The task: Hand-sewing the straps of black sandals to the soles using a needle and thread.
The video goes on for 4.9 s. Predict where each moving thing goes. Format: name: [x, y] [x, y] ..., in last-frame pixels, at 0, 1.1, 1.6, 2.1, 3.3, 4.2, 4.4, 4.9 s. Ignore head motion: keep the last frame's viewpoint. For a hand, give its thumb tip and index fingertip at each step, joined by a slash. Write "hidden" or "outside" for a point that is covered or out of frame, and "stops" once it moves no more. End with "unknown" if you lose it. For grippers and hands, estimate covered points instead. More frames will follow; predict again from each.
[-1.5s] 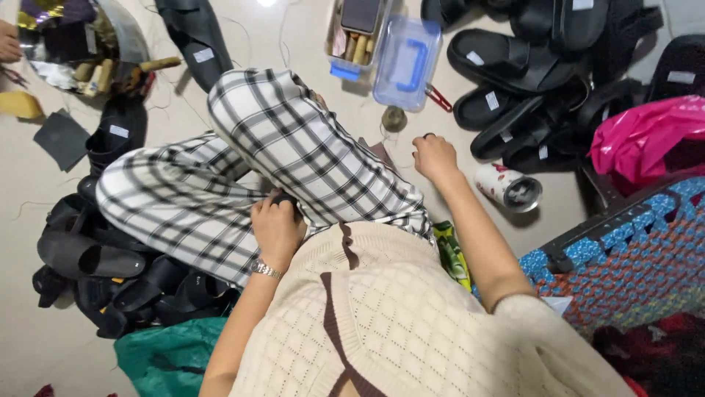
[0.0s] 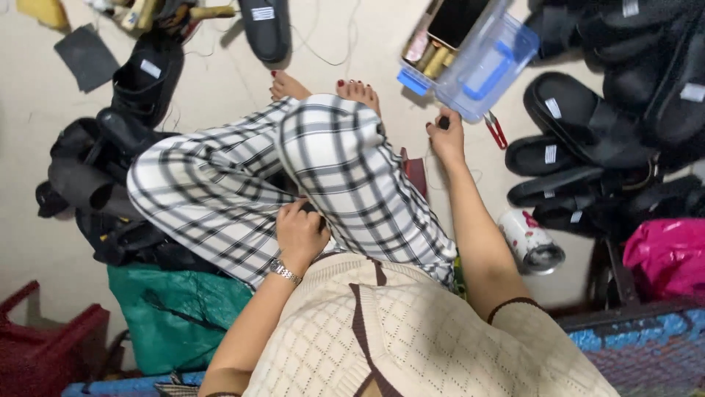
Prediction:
black slide sandal with white stitching: [266, 24] outside [149, 6] [143, 198] [209, 238] [238, 243] [228, 260] [279, 219]
wooden-handled sewing awl: [213, 12] [213, 12] [73, 29] [72, 212] [243, 206] [320, 241] [266, 299] [304, 267]
left hand: [320, 225]/[314, 221] [274, 59]/[268, 70] [185, 84]/[187, 72] [158, 296]/[136, 227] [268, 270]/[232, 257] [309, 305]/[289, 269] [264, 279]/[249, 281] [279, 303]/[274, 293]
right hand: [429, 121]/[440, 111] [429, 190]/[437, 160] [397, 182]/[402, 148] [338, 196]/[349, 166] [453, 191]/[449, 183] [286, 221]/[266, 195] [277, 297]/[256, 288] [318, 265]/[309, 258]

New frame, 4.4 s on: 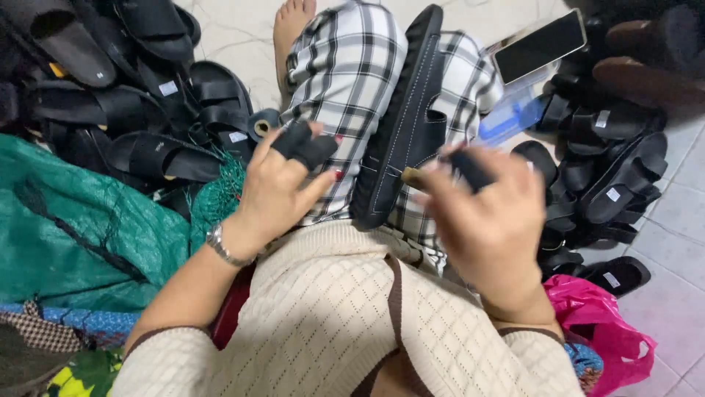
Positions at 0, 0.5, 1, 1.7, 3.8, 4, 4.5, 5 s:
black slide sandal with white stitching: [405, 119] [397, 128] [412, 115] [411, 123] [430, 128] stops
wooden-handled sewing awl: [416, 179] [400, 182] [406, 167] hidden hidden [466, 184] [509, 148] [578, 142]
sewing thread: hidden hidden [377, 161] [378, 169] [359, 156] [422, 168] [409, 158] hidden
left hand: [343, 179]/[318, 173] [345, 210]/[346, 198] [364, 177]/[360, 160] [388, 200]/[373, 156] [286, 152]/[274, 120] [375, 187]/[339, 191] [382, 175]/[342, 181] [238, 166]/[229, 166]
right hand: [424, 183]/[430, 159] [407, 191]/[404, 179] [418, 175]/[419, 170] [491, 214]/[463, 179] [634, 166]/[624, 165] [443, 185]/[451, 164] [499, 136]/[489, 139] [549, 137]/[569, 117]

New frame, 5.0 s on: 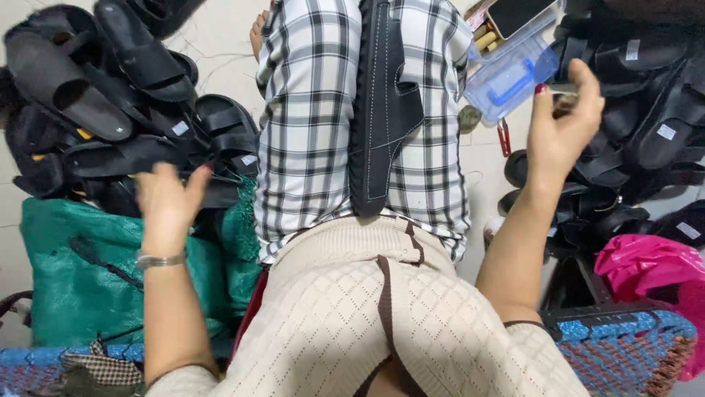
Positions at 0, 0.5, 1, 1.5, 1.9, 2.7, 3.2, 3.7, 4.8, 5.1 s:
black slide sandal with white stitching: [382, 110] [374, 91] [354, 87] [384, 118] [372, 133] [373, 131] [373, 133] [373, 133] [372, 135] [382, 134]
wooden-handled sewing awl: [562, 93] [437, 115] [390, 116] [431, 180] [425, 180] [412, 179] hidden hidden [379, 180] [387, 182]
left hand: [223, 181]/[215, 182] [367, 173]/[351, 111] [369, 174]/[344, 119] [392, 205]/[375, 135] [251, 154]/[239, 118] [355, 224]/[359, 126] [367, 219]/[366, 130] [363, 224]/[366, 126] [367, 215]/[356, 139] [331, 219]/[336, 204]
right hand: [531, 93]/[548, 67] [413, 120]/[404, 86] [374, 119]/[366, 99] [410, 184]/[397, 151] [522, 168]/[514, 139] [415, 195]/[379, 172] [412, 195]/[383, 167] [406, 190]/[380, 173] [389, 186]/[387, 172] [392, 191]/[401, 185]

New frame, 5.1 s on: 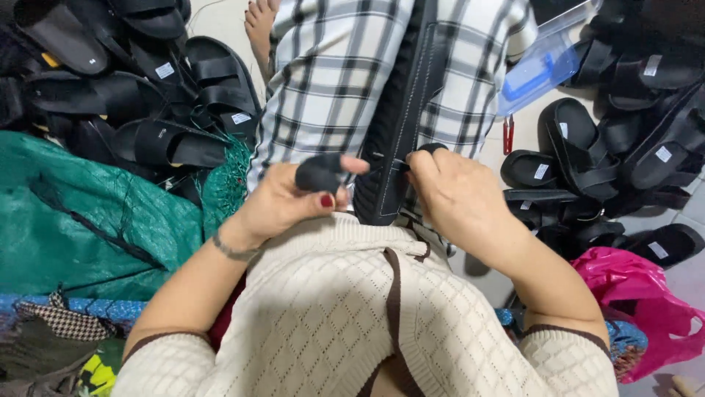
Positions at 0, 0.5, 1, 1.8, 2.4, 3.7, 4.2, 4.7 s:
wooden-handled sewing awl: [404, 165] [423, 178] [442, 192] [442, 189] hidden [406, 116] [563, 135] hidden
sewing thread: [376, 156] [379, 164] [375, 160] [415, 161] [377, 152] hidden [176, 128] [355, 173]
left hand: [343, 203]/[350, 186] [401, 202]/[366, 182] [384, 202]/[368, 133] [403, 199]/[376, 163] [293, 137]/[289, 130] [397, 213]/[354, 185] [5, 92]/outside [69, 89]/[42, 75]
right hand: [408, 176]/[419, 171] [425, 182]/[407, 163] [407, 192]/[406, 178] [454, 198]/[441, 185] [567, 136]/[577, 122] [393, 96]/[461, 28] [541, 144]/[560, 114] [446, 181]/[425, 151]

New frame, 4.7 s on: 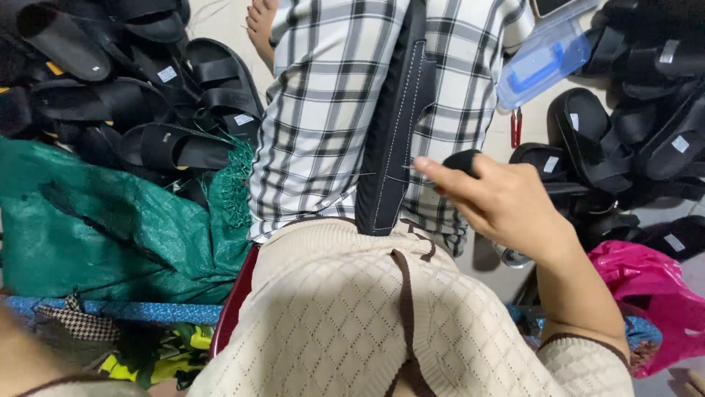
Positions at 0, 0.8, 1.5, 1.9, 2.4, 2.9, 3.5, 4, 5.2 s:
black slide sandal with white stitching: [397, 121] [398, 121] [406, 119] [409, 113] [408, 124] [407, 121] [410, 124] [412, 123] [413, 119]
wooden-handled sewing awl: hidden hidden hidden hidden hidden [409, 176] [458, 195] [508, 215] hidden
sewing thread: [358, 176] [362, 172] [362, 172] [367, 172] [374, 172] [380, 171] [376, 179] [387, 171] hidden
left hand: [71, 105]/[44, 92] [366, 208]/[386, 103] [370, 213]/[391, 109] [371, 209]/[391, 112] [376, 213]/[394, 112] [366, 189]/[377, 171] [380, 205]/[370, 150] [393, 212]/[388, 139] [378, 212]/[404, 116]
right hand: [447, 187]/[424, 157] [439, 184]/[406, 158] [441, 187]/[406, 162] [437, 202]/[402, 165] [418, 192]/[401, 169] [425, 184]/[421, 172] [463, 233]/[456, 186] [486, 234]/[482, 233] [453, 201]/[420, 161]

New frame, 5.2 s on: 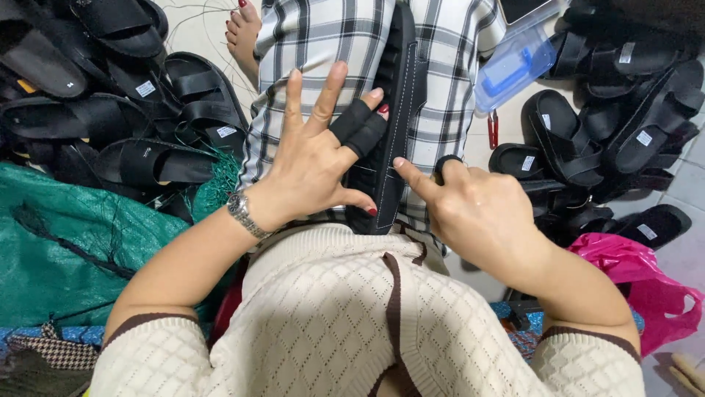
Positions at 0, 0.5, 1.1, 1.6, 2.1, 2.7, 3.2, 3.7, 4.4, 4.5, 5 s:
black slide sandal with white stitching: [394, 119] [396, 120] [390, 119] [393, 111] [388, 115] [388, 130] [386, 128] [390, 123] [385, 105] stops
wooden-handled sewing awl: hidden hidden [400, 170] [460, 189] [442, 168] [424, 166] hidden hidden [459, 118] [465, 113] hidden
sewing thread: hidden hidden [369, 166] [391, 167] [389, 154] [390, 161] hidden hidden [391, 152] [397, 144] [357, 153]
left hand: [365, 211]/[385, 116] [371, 212]/[390, 114] [362, 179]/[366, 159] [408, 210]/[365, 142] [395, 200]/[353, 170] [378, 197]/[359, 152] [278, 136]/[265, 156] [353, 176]/[321, 179] [356, 199]/[322, 212] [327, 198]/[304, 217] [297, 144]/[271, 54]
right hand: [436, 196]/[402, 159] [418, 183]/[397, 164] [409, 171]/[414, 169] [432, 189]/[427, 165] [415, 175]/[415, 168] [424, 181]/[423, 171] [571, 141]/[583, 136] [419, 179]/[429, 135] [428, 105]/[424, 117] [441, 92]/[443, 98] [426, 164]/[401, 134]

